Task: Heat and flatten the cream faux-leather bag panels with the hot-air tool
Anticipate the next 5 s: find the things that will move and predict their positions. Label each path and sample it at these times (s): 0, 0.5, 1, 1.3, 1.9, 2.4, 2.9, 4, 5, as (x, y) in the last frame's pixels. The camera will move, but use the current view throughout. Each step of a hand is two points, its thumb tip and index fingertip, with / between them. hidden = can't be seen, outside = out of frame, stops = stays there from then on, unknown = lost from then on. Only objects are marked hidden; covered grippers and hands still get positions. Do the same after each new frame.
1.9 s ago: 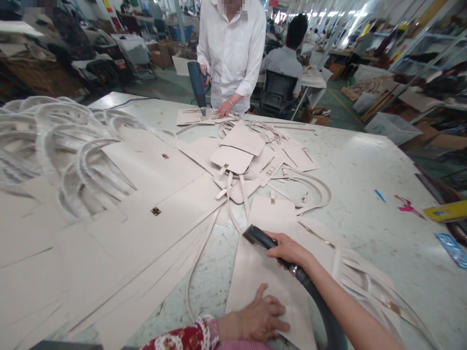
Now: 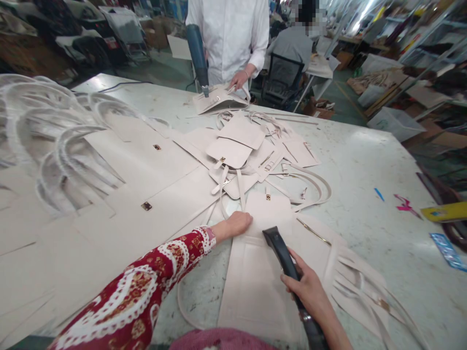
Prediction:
black handheld tool with hose: (280, 251) (271, 243) (273, 245) (271, 231) (286, 256) (281, 255) (264, 235) (263, 233) (256, 243)
left hand: (248, 223)/(248, 226) (246, 249)/(255, 243) (246, 251)/(255, 243) (247, 241)/(253, 234) (259, 231)/(260, 235) (252, 218)/(253, 219) (241, 242)/(239, 220) (240, 238)/(240, 230) (239, 241)/(241, 228)
right hand: (285, 275)/(288, 249) (277, 265)/(277, 241) (277, 259)/(271, 236) (273, 248)/(276, 227) (288, 279)/(293, 254) (285, 278)/(287, 254) (270, 254)/(263, 232) (278, 251)/(263, 230) (263, 263)/(254, 236)

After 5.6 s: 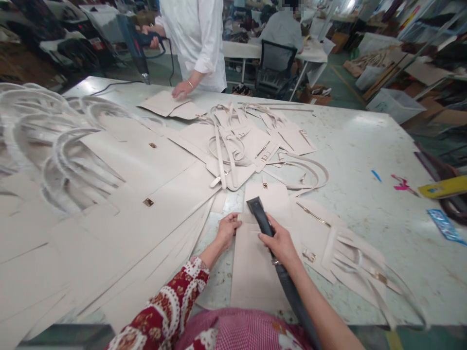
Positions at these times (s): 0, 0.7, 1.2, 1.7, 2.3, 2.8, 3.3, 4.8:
black handheld tool with hose: (262, 219) (284, 311) (268, 308) (308, 315) (338, 311) (310, 255) (324, 246) (336, 274)
cream bag panel with flap and zipper: (259, 251) (276, 239) (277, 238) (277, 236) (276, 242) (273, 249) (272, 254) (249, 228)
left hand: (242, 227)/(241, 219) (253, 240)/(256, 217) (254, 246)/(259, 226) (254, 245)/(259, 225) (252, 252)/(258, 230) (246, 258)/(253, 235) (243, 262)/(251, 238) (258, 258)/(263, 257)
right hand: (264, 238)/(266, 216) outside/(288, 305) (281, 345)/(262, 302) outside/(308, 308) (352, 347)/(350, 317) (313, 274)/(309, 249) (325, 256)/(325, 241) (338, 309)/(341, 284)

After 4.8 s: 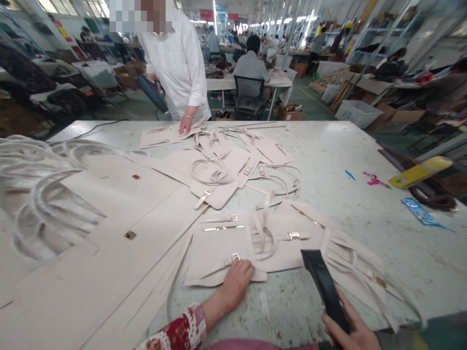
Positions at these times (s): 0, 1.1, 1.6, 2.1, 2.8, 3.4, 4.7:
black handheld tool with hose: (321, 278) (251, 191) (252, 174) (249, 183) (248, 180) (254, 186) (338, 251)
cream bag panel with flap and zipper: (237, 245) (240, 171) stops
cream bag panel with flap and zipper: (328, 243) (328, 243) (328, 243) (328, 243) (328, 243) (328, 243) (307, 241)
left hand: (247, 276)/(253, 274) (230, 194)/(233, 183) (231, 186)/(234, 181) unknown
right hand: (326, 316)/(329, 288) (250, 197)/(250, 187) (249, 179)/(254, 173) (249, 191)/(255, 183) (248, 188)/(250, 187) (253, 193)/(257, 187) (335, 266)/(347, 261)

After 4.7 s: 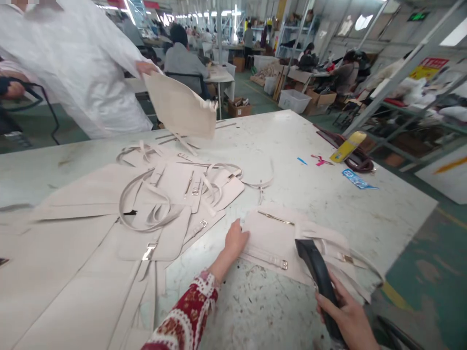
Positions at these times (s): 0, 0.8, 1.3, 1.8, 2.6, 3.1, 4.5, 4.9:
black handheld tool with hose: (315, 265) (283, 309) outside outside (301, 291) (294, 284) (214, 302) (294, 287)
cream bag panel with flap and zipper: (285, 243) (290, 269) (271, 293) (268, 300) (262, 338) outside outside (239, 338)
left hand: (243, 233)/(241, 222) (238, 263)/(232, 265) (212, 294)/(210, 299) (266, 343)/(274, 321) outside (209, 315)/(207, 305) (210, 320)/(207, 322) (220, 267)/(219, 264)
right hand: (318, 293)/(326, 272) (296, 349)/(280, 297) outside outside (306, 308)/(300, 281) (297, 305)/(294, 276) (222, 328)/(216, 287) (303, 330)/(303, 279)

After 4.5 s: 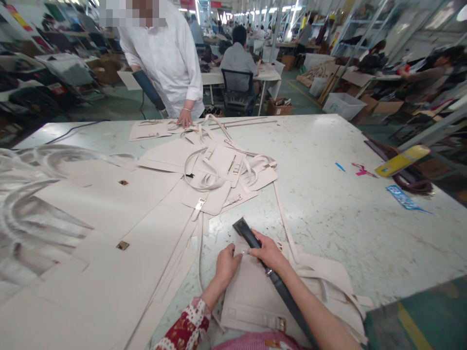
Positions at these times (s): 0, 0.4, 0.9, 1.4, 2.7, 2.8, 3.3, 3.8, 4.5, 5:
black handheld tool with hose: (250, 237) (314, 244) (367, 284) (331, 339) (316, 255) (308, 240) (312, 232) (299, 223) (299, 225) (243, 240)
cream bag panel with flap and zipper: (266, 297) (267, 258) (275, 241) (270, 248) (270, 247) (272, 249) (272, 250) (272, 250) (269, 258) (268, 257)
left hand: (239, 255)/(237, 256) (259, 214)/(257, 214) (323, 291)/(316, 278) (282, 282)/(288, 264) (289, 286)/(294, 266) (290, 288)/(294, 267) unknown
right hand: (254, 252)/(251, 231) (318, 266)/(323, 244) (367, 312)/(380, 293) outside (320, 272)/(315, 252) (310, 250)/(306, 236) (314, 245)/(313, 232) (301, 231)/(298, 224) (300, 233)/(300, 221) (252, 257)/(241, 237)

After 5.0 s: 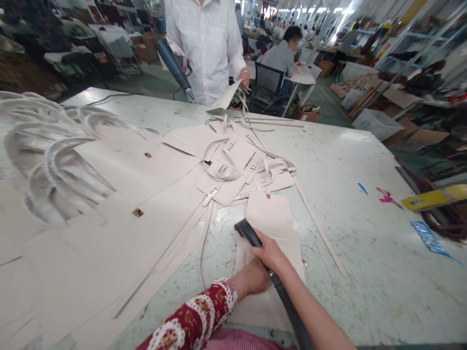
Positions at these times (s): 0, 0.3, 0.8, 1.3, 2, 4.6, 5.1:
black handheld tool with hose: (251, 236) (250, 238) (271, 235) (262, 258) (267, 252) hidden hidden
cream bag panel with flap and zipper: (271, 259) (270, 258) (262, 268) (267, 267) (276, 260) hidden hidden
right hand: (258, 255)/(250, 233) (256, 254)/(249, 233) (272, 253)/(277, 233) (269, 279)/(269, 251) (270, 267)/(270, 245) unknown

